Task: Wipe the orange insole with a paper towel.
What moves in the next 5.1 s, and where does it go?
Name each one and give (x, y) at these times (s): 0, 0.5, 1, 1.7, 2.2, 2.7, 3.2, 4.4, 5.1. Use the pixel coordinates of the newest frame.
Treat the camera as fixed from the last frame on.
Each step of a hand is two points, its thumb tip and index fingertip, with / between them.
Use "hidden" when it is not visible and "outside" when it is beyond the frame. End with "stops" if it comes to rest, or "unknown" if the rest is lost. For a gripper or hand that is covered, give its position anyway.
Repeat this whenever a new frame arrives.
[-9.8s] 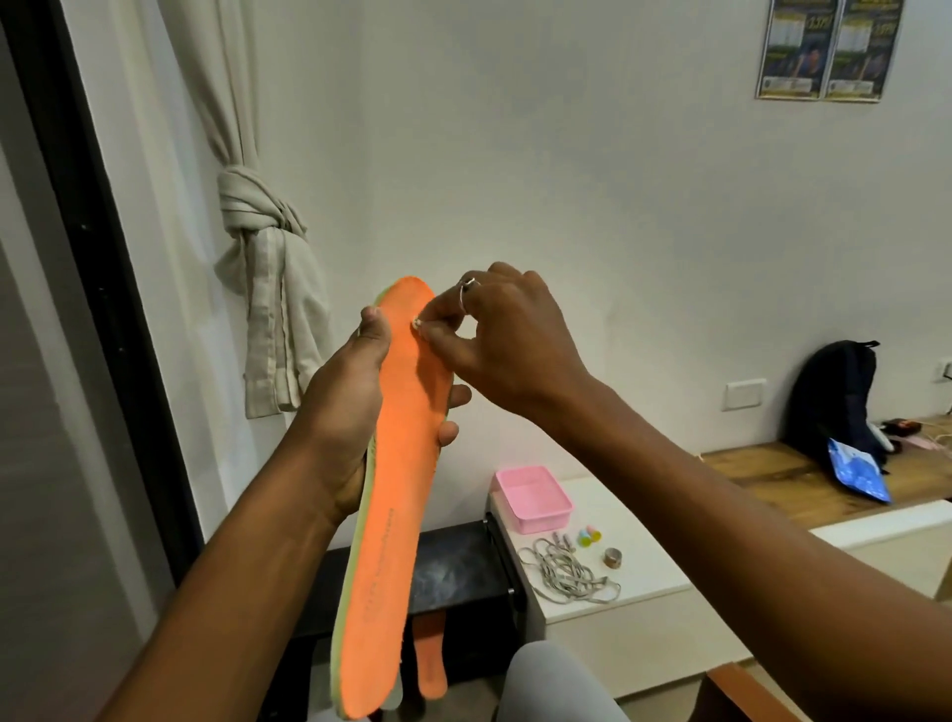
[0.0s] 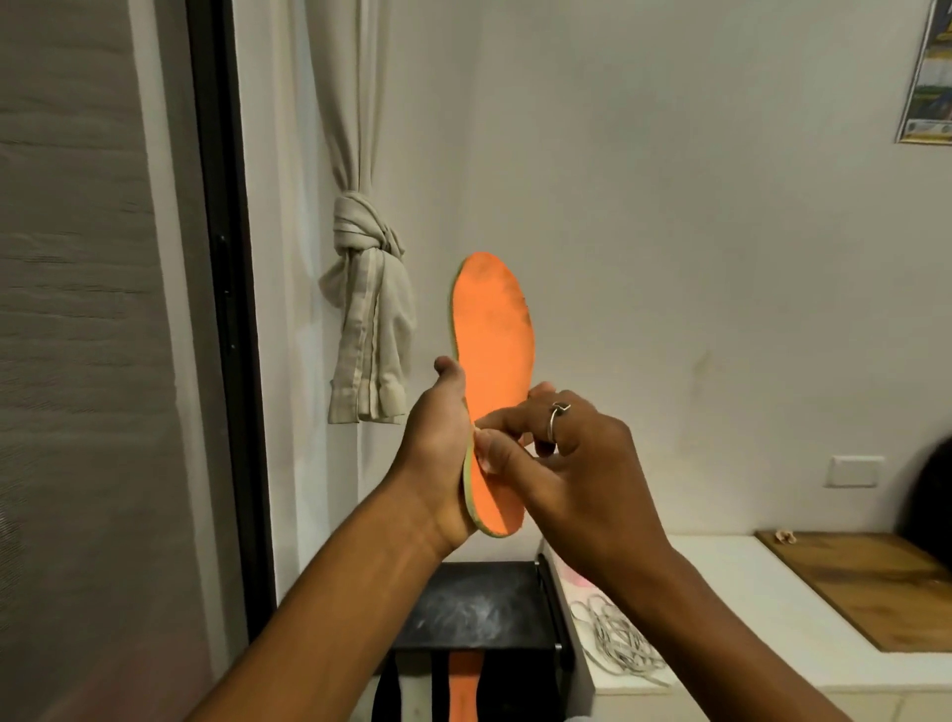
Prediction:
orange insole: hidden (472, 379) (454, 382) (482, 392) (479, 398) (474, 391) (479, 389) (463, 384) (461, 381)
crumpled paper towel: (478, 432) (456, 444) (447, 507) (480, 426) hidden hidden hidden hidden hidden
right hand: (481, 441)/(477, 436) (459, 455)/(456, 456) (441, 491)/(443, 488) (487, 420)/(486, 422) (471, 449)/(469, 454) (471, 447)/(471, 452) (477, 439)/(477, 437) (447, 444)/(445, 451) (455, 409)/(452, 418)

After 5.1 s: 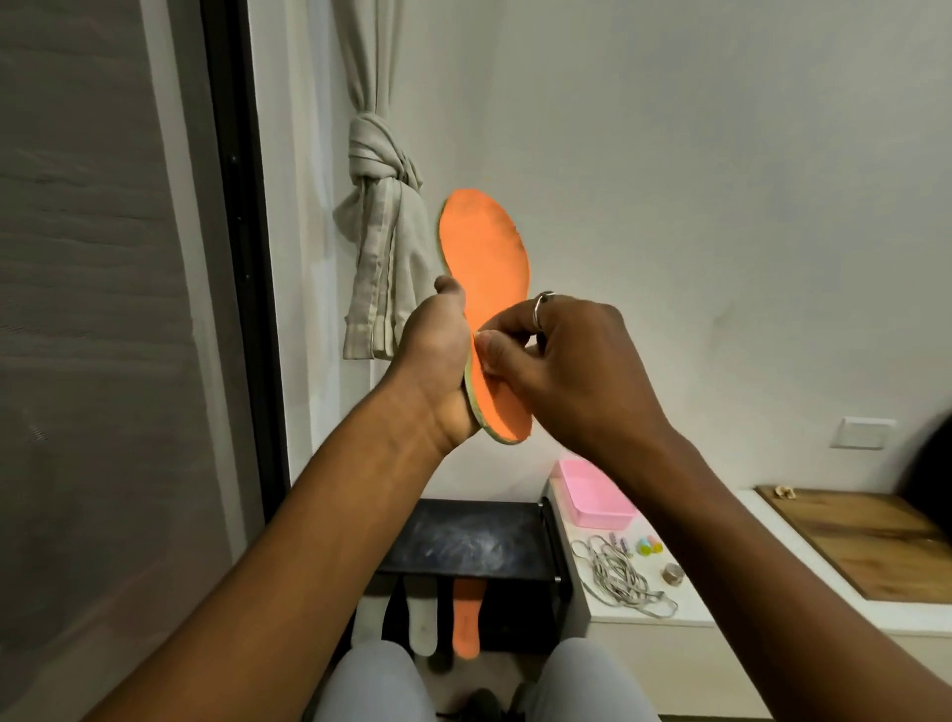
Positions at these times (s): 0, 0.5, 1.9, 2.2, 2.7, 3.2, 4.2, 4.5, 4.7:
orange insole: (488, 310) (503, 307) (491, 323) (503, 316) (543, 356) (507, 388) (531, 403) stops
crumpled paper towel: hidden hidden (499, 358) (500, 349) (543, 290) (494, 334) (559, 274) (557, 301) (546, 331)
left hand: (452, 275)/(527, 314) (463, 280)/(538, 315) (455, 282)/(529, 313) (463, 286)/(541, 315) (515, 293)/(582, 320) (482, 274)/(569, 309) (507, 294)/(574, 347) (505, 293)/(575, 340) (508, 295)/(581, 339)
right hand: (483, 336)/(479, 345) (491, 334)/(488, 344) (505, 356)/(502, 355) (513, 337)/(508, 345) (556, 283)/(547, 292) (507, 334)/(499, 331) (570, 276)/(559, 276) (572, 299)/(561, 300) (559, 325)/(552, 328)

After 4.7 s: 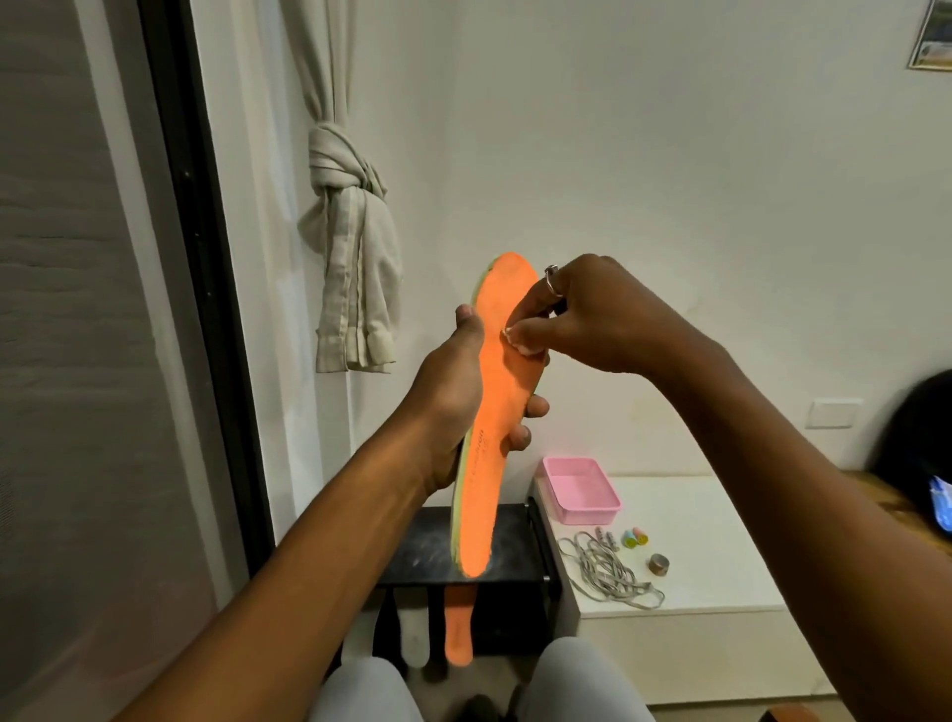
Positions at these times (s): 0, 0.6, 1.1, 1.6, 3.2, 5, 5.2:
orange insole: (497, 408) (508, 421) (499, 418) (497, 417) (482, 582) hidden hidden
crumpled paper towel: (509, 335) (523, 264) (506, 297) (519, 346) (489, 487) (514, 518) (512, 519)
left hand: (466, 301)/(543, 341) (487, 306)/(552, 361) (476, 301)/(539, 349) (478, 310)/(537, 340) (478, 562)/(465, 564) unknown
right hand: (521, 328)/(514, 331) (532, 263)/(522, 261) (517, 298)/(510, 301) (534, 335)/(525, 342) (494, 484)/(492, 491) (517, 519)/(515, 514) (514, 520)/(513, 515)

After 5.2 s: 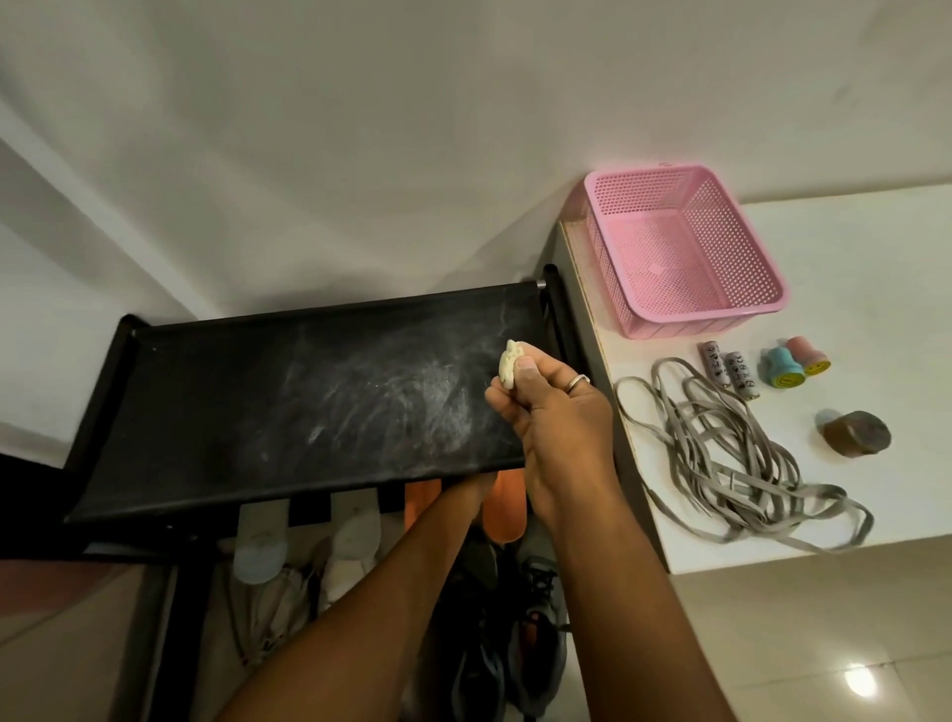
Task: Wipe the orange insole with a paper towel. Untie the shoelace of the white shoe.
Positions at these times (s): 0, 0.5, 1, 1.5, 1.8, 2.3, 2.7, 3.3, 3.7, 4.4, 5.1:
crumpled paper towel: (510, 363) (517, 340) (569, 319) (632, 200) hidden hidden hidden hidden hidden hidden hidden
white lace-up shoe: (278, 613) (278, 613) (278, 613) (278, 613) (278, 613) (278, 613) (278, 613) (278, 613) (264, 663) outside (10, 713)
right hand: (516, 367)/(513, 353) (520, 349)/(522, 331) (578, 328)/(579, 316) (627, 208)/(638, 200) (611, 218)/(611, 215) (585, 172)/(588, 161) (265, 319)/(262, 301) (218, 624)/(215, 623) (286, 680)/(279, 688) (225, 702)/(260, 675) outside/(19, 659)

